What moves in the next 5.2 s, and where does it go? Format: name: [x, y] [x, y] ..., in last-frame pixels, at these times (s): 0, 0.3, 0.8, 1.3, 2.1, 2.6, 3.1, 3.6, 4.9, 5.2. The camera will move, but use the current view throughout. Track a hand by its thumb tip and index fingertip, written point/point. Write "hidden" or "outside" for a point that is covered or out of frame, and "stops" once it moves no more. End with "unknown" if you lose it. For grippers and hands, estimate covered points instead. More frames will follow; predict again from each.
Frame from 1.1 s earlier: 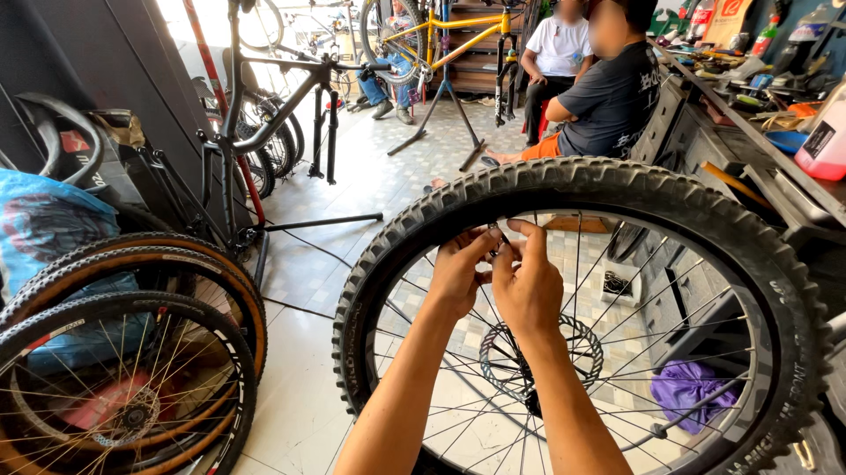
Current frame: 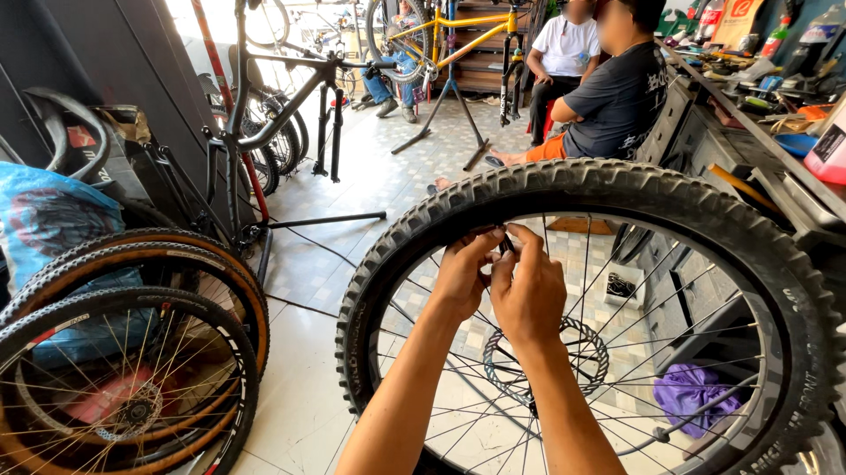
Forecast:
mountain bike wheel with knobby black tire: [566, 356] [564, 355] [564, 355] [564, 355] [564, 354] [566, 355] [566, 355] [566, 353] [570, 325] [579, 357]
small black spoke wrench: [508, 244] [506, 248] [504, 242] [503, 246] [503, 240] [503, 239] [530, 259] [587, 241] [538, 217] [531, 262]
left hand: [497, 234]/[495, 232] [503, 233]/[490, 238] [501, 230]/[498, 236] [496, 232]/[490, 239] [491, 226]/[489, 233] [486, 225]/[490, 233] [483, 228]/[493, 224] [496, 231]/[500, 234] [440, 251]/[442, 251] [466, 327]/[419, 300]
right hand: [503, 255]/[512, 226] [489, 258]/[515, 224] [506, 249]/[518, 225] [495, 254]/[515, 225] [500, 250]/[516, 229] [510, 240]/[506, 241] [524, 263]/[529, 264] [589, 253]/[591, 257] [537, 220]/[537, 222] [520, 259]/[523, 262]

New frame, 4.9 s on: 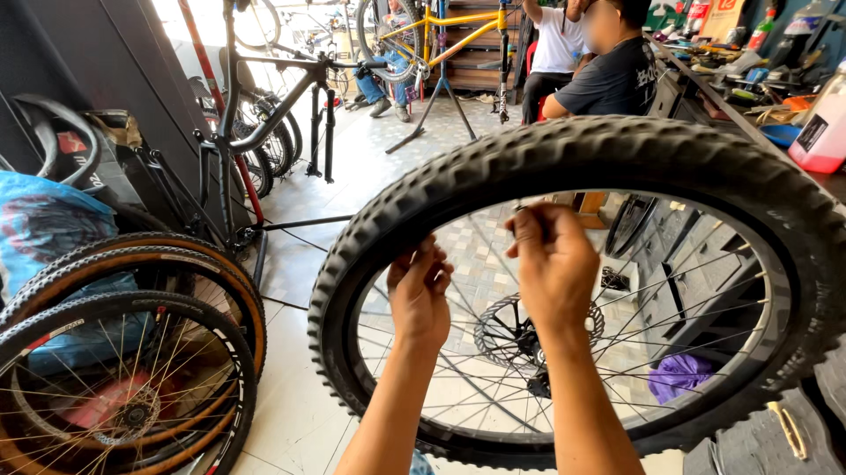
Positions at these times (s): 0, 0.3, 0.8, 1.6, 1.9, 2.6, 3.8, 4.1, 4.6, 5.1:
mountain bike wheel with knobby black tire: [555, 317] [563, 347] [563, 342] [551, 337] [551, 337] [553, 336] [531, 319] [548, 315] [573, 331] [543, 332]
small black spoke wrench: [521, 211] [516, 256] [520, 267] [503, 255] [503, 256] [498, 250] [498, 258] [455, 230] [516, 238] [487, 234]
left hand: [427, 246]/[429, 247] [455, 320]/[409, 295] [488, 240]/[496, 226] [486, 250]/[486, 240] [491, 251]/[493, 241] [485, 246]/[498, 236] [482, 257]/[489, 243] [434, 228]/[452, 215] [515, 221]/[523, 220] [489, 218]/[482, 223]
right hand: [519, 214]/[520, 216] [505, 252]/[508, 256] [525, 265]/[529, 266] [494, 263]/[507, 250] [502, 271]/[514, 259] [493, 262]/[506, 253] [499, 273]/[504, 254] [449, 247]/[466, 240] [519, 235]/[528, 236] [497, 233]/[508, 246]

